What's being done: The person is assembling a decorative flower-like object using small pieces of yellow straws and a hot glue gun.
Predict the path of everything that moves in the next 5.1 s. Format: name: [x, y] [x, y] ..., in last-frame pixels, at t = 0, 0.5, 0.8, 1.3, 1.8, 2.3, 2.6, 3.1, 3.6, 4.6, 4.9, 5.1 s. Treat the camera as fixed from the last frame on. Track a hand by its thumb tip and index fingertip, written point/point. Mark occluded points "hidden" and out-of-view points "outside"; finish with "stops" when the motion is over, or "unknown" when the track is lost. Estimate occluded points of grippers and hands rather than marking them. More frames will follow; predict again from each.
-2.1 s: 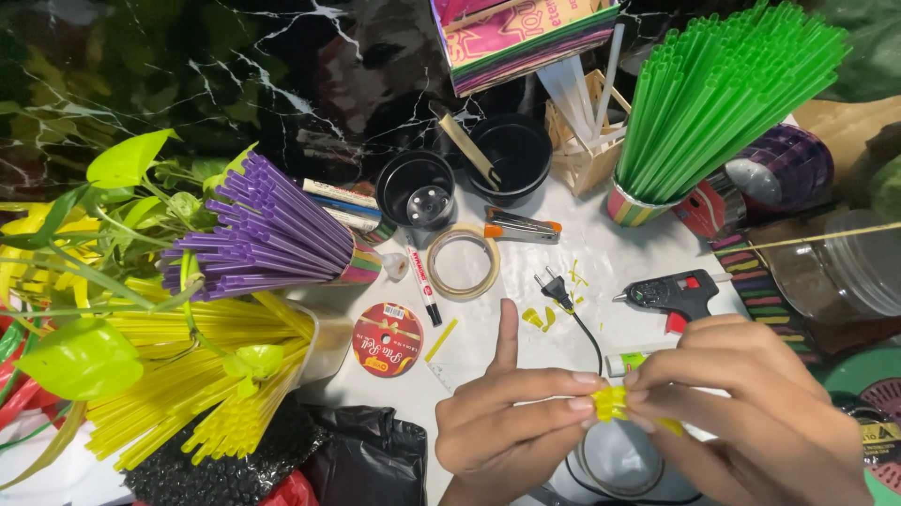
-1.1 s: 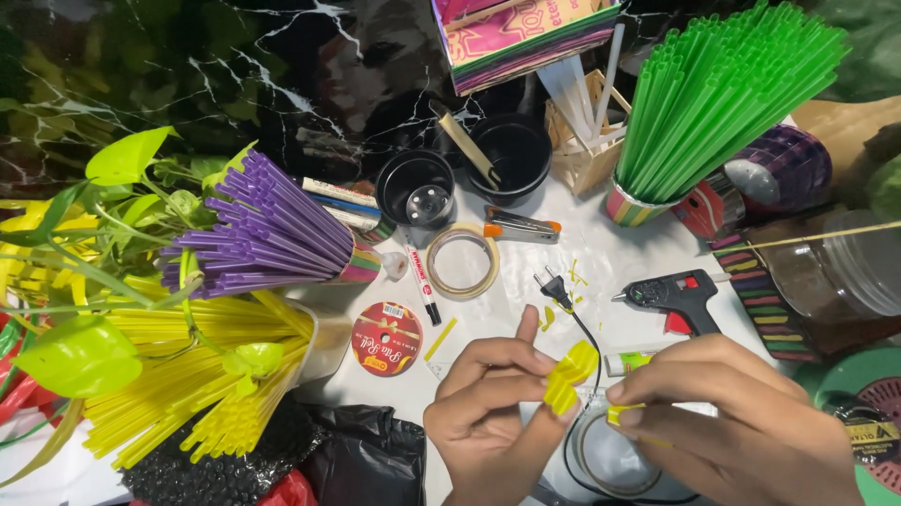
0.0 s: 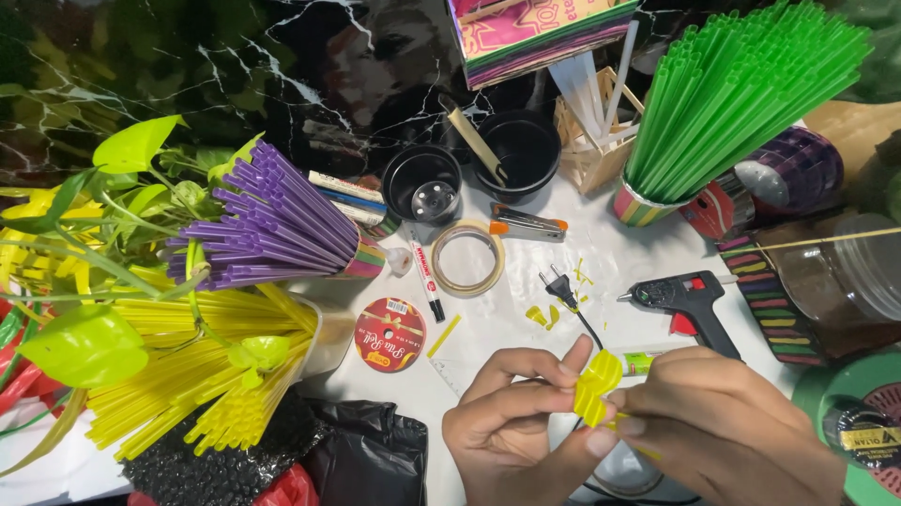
yellow straw flower: [595, 388] [596, 392] [594, 392] [587, 400] [615, 438] [612, 471] [617, 444] [619, 434] [619, 432] [618, 433] [615, 445] [611, 449]
left hand: [607, 431]/[575, 403] [604, 426]/[575, 403] [600, 427]/[572, 399] [601, 411]/[564, 400] [591, 440]/[581, 426] [585, 446]/[572, 449] [577, 442]/[575, 443] [604, 435]/[566, 426] [599, 432]/[571, 424] [599, 439]/[565, 420] [607, 449]/[565, 429] [591, 440]/[561, 430]
right hand: [629, 437]/[615, 422] [626, 431]/[616, 403] [621, 432]/[605, 408] [620, 431]/[606, 412] [643, 463]/[650, 463] [627, 484]/[625, 450] [610, 461]/[641, 437] [627, 462]/[642, 443] [620, 446]/[650, 439] [626, 451]/[626, 442] [613, 437]/[653, 436] [614, 443]/[650, 440]

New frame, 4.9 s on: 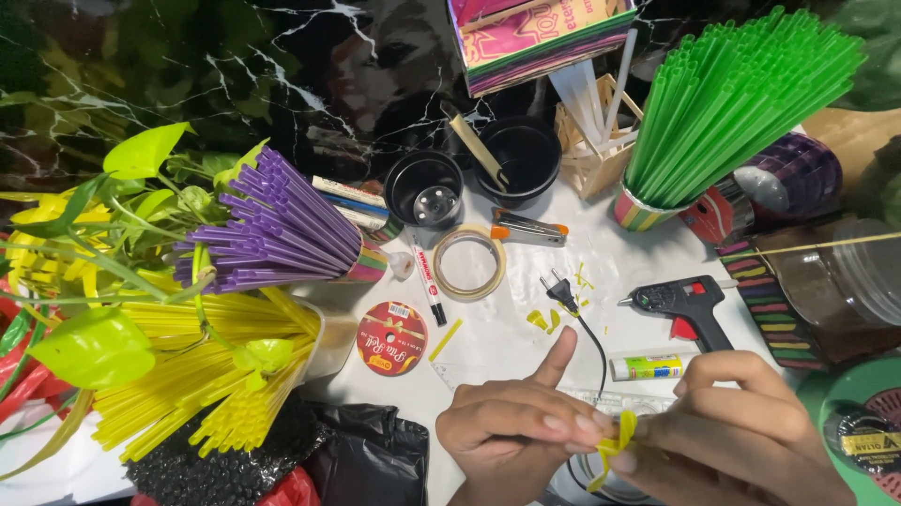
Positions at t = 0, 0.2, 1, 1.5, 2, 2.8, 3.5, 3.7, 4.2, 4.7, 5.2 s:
yellow straw flower: [614, 446] [609, 449] [617, 432] [619, 413] [602, 388] [603, 391] [600, 384] [599, 376] [606, 379] [603, 382] [594, 387]
left hand: [605, 450]/[564, 429] [589, 441]/[560, 431] [598, 433]/[563, 419] [620, 436]/[582, 397] [587, 393]/[563, 389] [603, 404]/[575, 397] [591, 401]/[576, 401] [582, 397]/[564, 392] [593, 401]/[578, 394] [572, 410]/[585, 396] [581, 403]/[565, 400]
right hand: [612, 439]/[652, 437] [613, 445]/[649, 441] [624, 433]/[671, 441] [646, 396]/[625, 390] [633, 387]/[612, 360] [614, 391]/[626, 374] [613, 387]/[607, 371] [614, 380]/[602, 367] [618, 373]/[620, 369] [616, 387]/[619, 376] [600, 387]/[620, 369]

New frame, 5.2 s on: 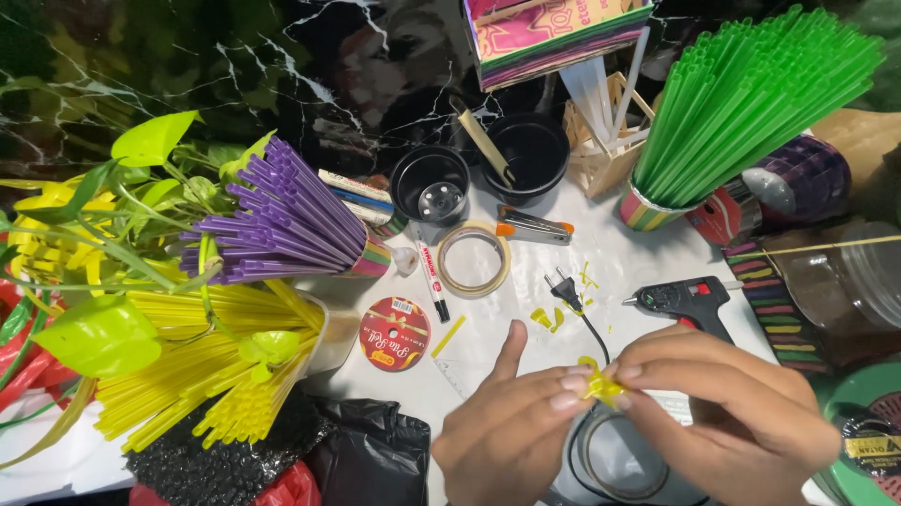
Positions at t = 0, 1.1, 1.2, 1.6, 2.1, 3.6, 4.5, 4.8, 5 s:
left hand: [589, 403]/[573, 399] [585, 395]/[567, 388] [588, 393]/[568, 389] [594, 404]/[575, 388] [592, 407]/[576, 388] [570, 385]/[566, 379] [588, 385]/[584, 375] [587, 386]/[591, 369] [585, 382]/[594, 372]
right hand: [608, 387]/[628, 369] [607, 399]/[610, 386] [610, 399]/[611, 386] [616, 402]/[604, 387] [607, 398]/[596, 387] [631, 399]/[624, 380] [625, 373]/[620, 367] [631, 375]/[629, 364] [630, 384]/[628, 372]

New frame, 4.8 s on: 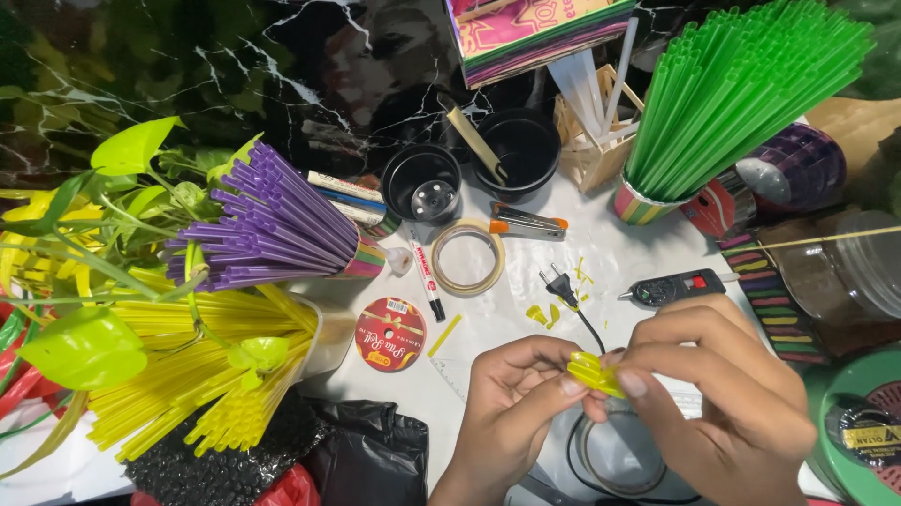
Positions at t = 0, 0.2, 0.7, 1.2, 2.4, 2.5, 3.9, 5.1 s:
yellow straw flower: [594, 375] [595, 379] [599, 374] [598, 353] [603, 352] [605, 353] [593, 349] [571, 364]
left hand: [582, 383]/[586, 366] [580, 379]/[589, 369] [584, 379]/[586, 367] [594, 375]/[586, 356] [593, 364]/[582, 353] [591, 360]/[584, 352] [571, 349]/[562, 348] [560, 375]/[545, 368]
right hand: [623, 372]/[622, 361] [622, 382]/[621, 370] [619, 371]/[628, 369] [615, 339]/[617, 341] [617, 332]/[614, 344] [617, 326]/[613, 347] [607, 363]/[602, 339] [603, 385]/[600, 367]

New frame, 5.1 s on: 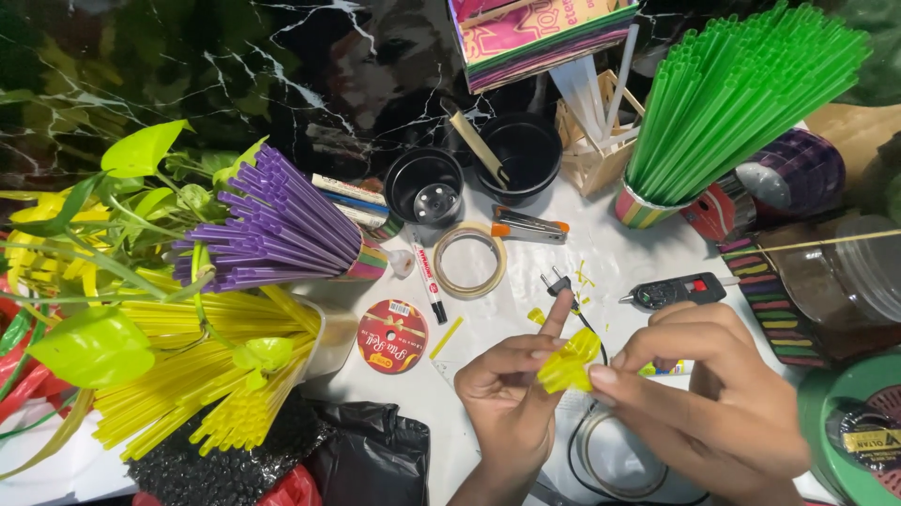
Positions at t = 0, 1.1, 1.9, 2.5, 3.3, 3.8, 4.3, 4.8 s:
yellow straw flower: [570, 364] [565, 325] [586, 374] [591, 365] [595, 359] [619, 370] stops
left hand: [560, 375]/[545, 368] [549, 342]/[541, 330] [589, 400]/[562, 383] [588, 388]/[572, 370] [593, 376]/[574, 363] [602, 374]/[583, 351] [598, 369]/[597, 362] [604, 372]/[599, 368]
right hand: [602, 385]/[598, 367] [543, 440]/[518, 412] [637, 418]/[618, 377] [628, 395]/[615, 371] [676, 377]/[681, 360] [664, 412]/[638, 376] [653, 404]/[631, 375] [655, 400]/[630, 375]

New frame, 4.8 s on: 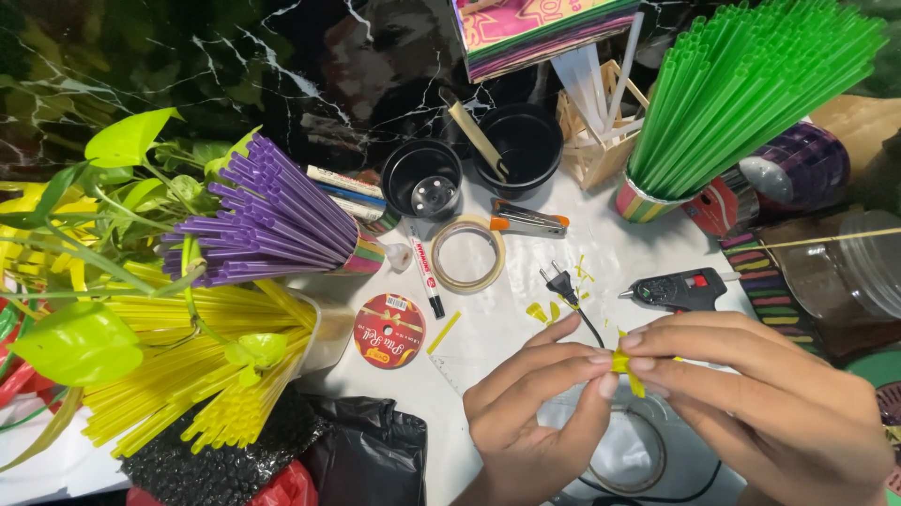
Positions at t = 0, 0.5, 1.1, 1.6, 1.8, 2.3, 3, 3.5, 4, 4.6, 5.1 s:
yellow straw flower: [624, 364] [624, 361] [626, 365] [623, 363] [622, 366] [616, 357] [628, 372] [628, 375] [630, 374] [622, 378] [631, 395]
left hand: [607, 368]/[602, 365] [603, 362]/[601, 358] [597, 367]/[602, 364] [584, 365]/[601, 361] [592, 358]/[595, 353] [591, 357]/[593, 337] [603, 372]/[591, 357] [601, 378]/[594, 369] [604, 372]/[598, 371] [609, 391]/[605, 386] [626, 399]/[602, 399]
right hand: [658, 397]/[633, 371] [672, 387]/[644, 367] [670, 378]/[638, 367] [666, 374]/[637, 362] [661, 369]/[637, 346] [651, 366]/[634, 335] [686, 374]/[636, 374] [694, 380]/[632, 376] [675, 385]/[637, 374] [648, 404]/[630, 383] [660, 404]/[643, 394]

